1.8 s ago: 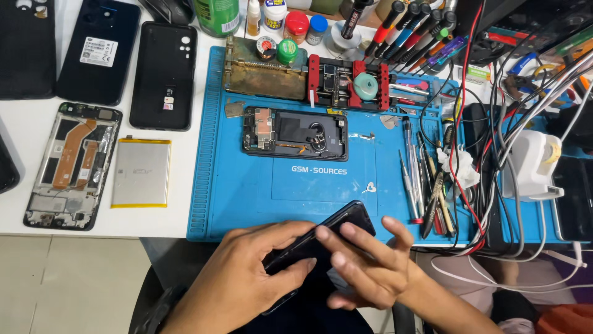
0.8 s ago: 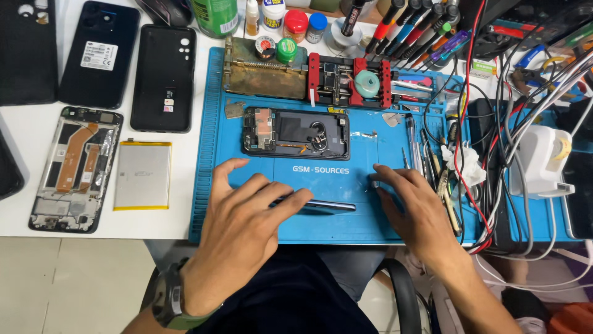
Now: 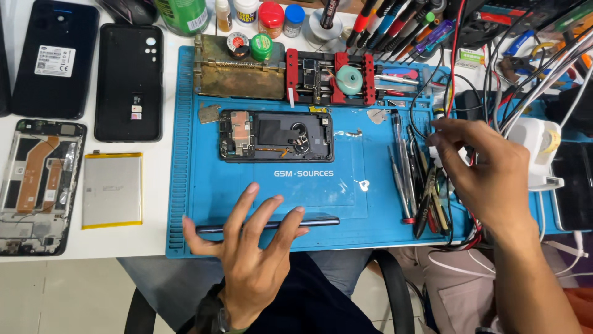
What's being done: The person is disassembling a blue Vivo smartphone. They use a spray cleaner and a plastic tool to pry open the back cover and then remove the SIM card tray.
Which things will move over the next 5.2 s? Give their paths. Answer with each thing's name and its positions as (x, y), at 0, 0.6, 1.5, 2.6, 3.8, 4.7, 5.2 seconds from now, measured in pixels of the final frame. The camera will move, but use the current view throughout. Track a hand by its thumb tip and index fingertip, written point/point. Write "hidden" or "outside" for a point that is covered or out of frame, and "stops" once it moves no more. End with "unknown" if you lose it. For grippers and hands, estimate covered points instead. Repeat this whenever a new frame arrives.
blue Vivo smartphone: (267, 225) (269, 224) (270, 223) (270, 210) (272, 211) (272, 224) (271, 221)
small thin metal pry blade: hidden hidden hidden (346, 214) (319, 207) hidden hidden
left hand: (310, 227)/(306, 218) (283, 233)/(301, 240) (284, 235)/(303, 241) (309, 213)/(306, 208) (308, 209)/(308, 206) (312, 237)/(310, 230) (310, 227)/(307, 221)
right hand: (437, 145)/(434, 133) (391, 140)/(392, 135) (389, 116)/(391, 115) (357, 213)/(360, 215) (341, 229)/(329, 210) (398, 120)/(393, 118) (314, 170)/(304, 156)

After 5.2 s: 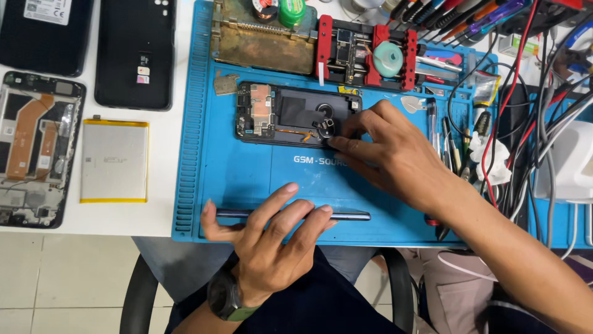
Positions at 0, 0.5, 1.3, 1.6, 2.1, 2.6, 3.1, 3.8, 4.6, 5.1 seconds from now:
blue Vivo smartphone: (292, 214) (291, 206) (291, 191) (290, 191) (292, 194) (290, 196) (289, 193) (290, 197) (288, 200) (288, 195)
left hand: (335, 224)/(331, 218) (338, 214)/(329, 209) (331, 201)/(316, 187) (332, 200)/(312, 189) (325, 197)/(311, 201) (328, 201)/(308, 204) (320, 197)/(308, 200) (327, 200)/(308, 212) (322, 206)/(306, 221) (326, 205)/(306, 212)
right hand: (340, 160)/(331, 144) (369, 132)/(367, 133) (348, 201)/(339, 195) (344, 200)/(335, 191) (344, 208)/(334, 199) (339, 209)/(330, 200) (338, 220)/(336, 204) (338, 205)/(334, 206) (339, 209)/(333, 208) (342, 210)/(339, 205)

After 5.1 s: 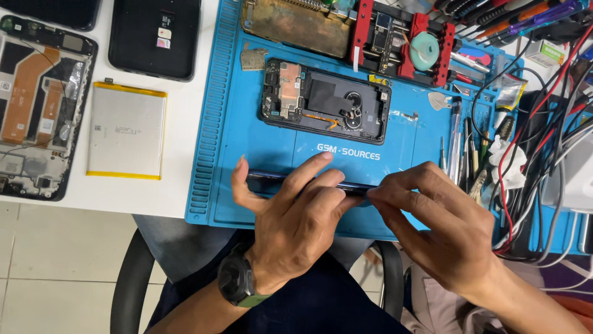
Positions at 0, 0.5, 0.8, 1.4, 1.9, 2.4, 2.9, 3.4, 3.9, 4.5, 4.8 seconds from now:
blue Vivo smartphone: (321, 184) (321, 183) (322, 184) (321, 184) (323, 188) (324, 186) (322, 191) (322, 192) (324, 193) (343, 312) (337, 321)
small thin metal pry blade: hidden hidden hidden hidden hidden hidden hidden hidden (476, 177) (387, 284) (369, 290)
left hand: (359, 197)/(340, 202) (355, 192)/(340, 201) (356, 190)/(340, 201) (350, 196)/(341, 205) (355, 194)/(338, 208) (355, 196)/(340, 208) (349, 196)/(337, 212) (353, 196)/(339, 211) (383, 197)/(352, 205) (318, 307)/(328, 261) (318, 320)/(324, 271)
right hand: (377, 204)/(376, 198) (373, 197)/(367, 192) (371, 193)/(364, 189) (369, 210)/(365, 201) (365, 200)/(362, 203) (365, 206)/(362, 201) (367, 202)/(363, 203) (366, 203)/(356, 202) (485, 190)/(494, 176) (398, 287)/(393, 281) (377, 302)/(375, 286)

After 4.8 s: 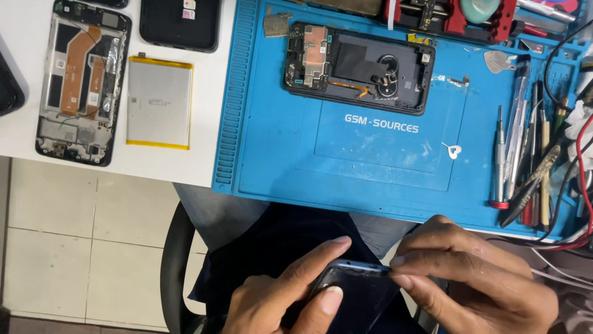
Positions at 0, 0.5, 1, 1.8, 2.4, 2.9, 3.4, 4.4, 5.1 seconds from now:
blue Vivo smartphone: (350, 299) (348, 298) (349, 301) (365, 302) (369, 308) (372, 307) (374, 311) (360, 304) (368, 318)
small thin metal pry blade: (386, 269) (359, 266) hidden hidden hidden (372, 276) (367, 273) (358, 269) (369, 282)
left hand: (331, 296)/(342, 247) (342, 302)/(350, 248) (342, 301)/(351, 255) (347, 302)/(355, 255) (353, 304)/(358, 262) (354, 310)/(365, 263) (354, 311)/(367, 270) (346, 303)/(344, 253) (361, 318)/(360, 267)
right hand: (394, 283)/(394, 266) (367, 279)/(364, 265) (355, 293)/(355, 280) (373, 281)/(369, 277) (378, 278)/(367, 277) (380, 276)/(366, 272) (380, 286)/(368, 289) (371, 269)/(346, 265) (369, 277)/(365, 259)

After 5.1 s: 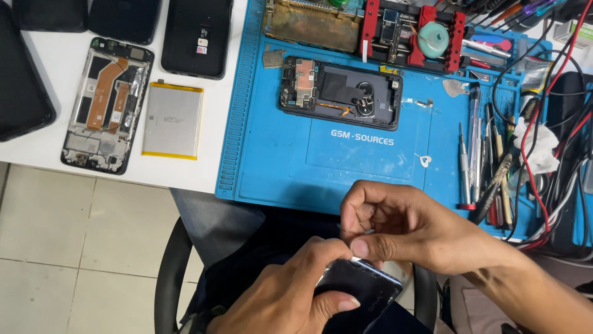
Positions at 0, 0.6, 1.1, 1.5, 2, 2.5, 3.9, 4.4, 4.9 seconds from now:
blue Vivo smartphone: (357, 297) (367, 310) (357, 305) (345, 294) (333, 274) (300, 269) hidden hidden outside
small thin metal pry blade: (355, 259) (386, 205) (407, 170) (422, 146) hidden hidden hidden hidden hidden
left hand: (352, 304)/(349, 259) (347, 328)/(370, 273) outside/(347, 264) (380, 329)/(326, 260) (369, 306)/(311, 247) (291, 268)/(271, 253) (223, 312)/(209, 319) unknown
right hand: (354, 253)/(352, 241) (360, 264)/(358, 250) (352, 262)/(357, 251) (430, 149)/(440, 143) (463, 90)/(453, 87) (529, 132)/(506, 124) unknown

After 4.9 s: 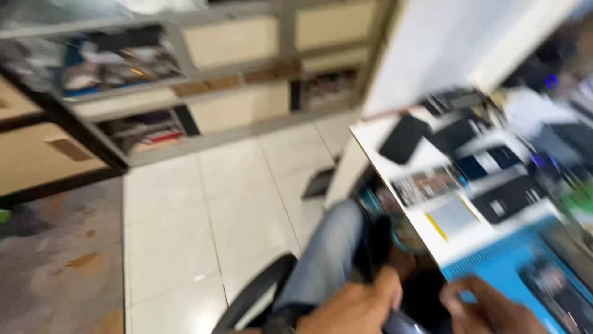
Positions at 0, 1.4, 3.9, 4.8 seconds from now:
blue Vivo smartphone: (404, 325) outside outside outside
green spray can: (576, 190) (576, 190) outside outside
clear plastic pry strip: hidden outside (517, 322) outside
left hand: (409, 331)/(392, 307) outside outside/(458, 311) outside/(478, 333)

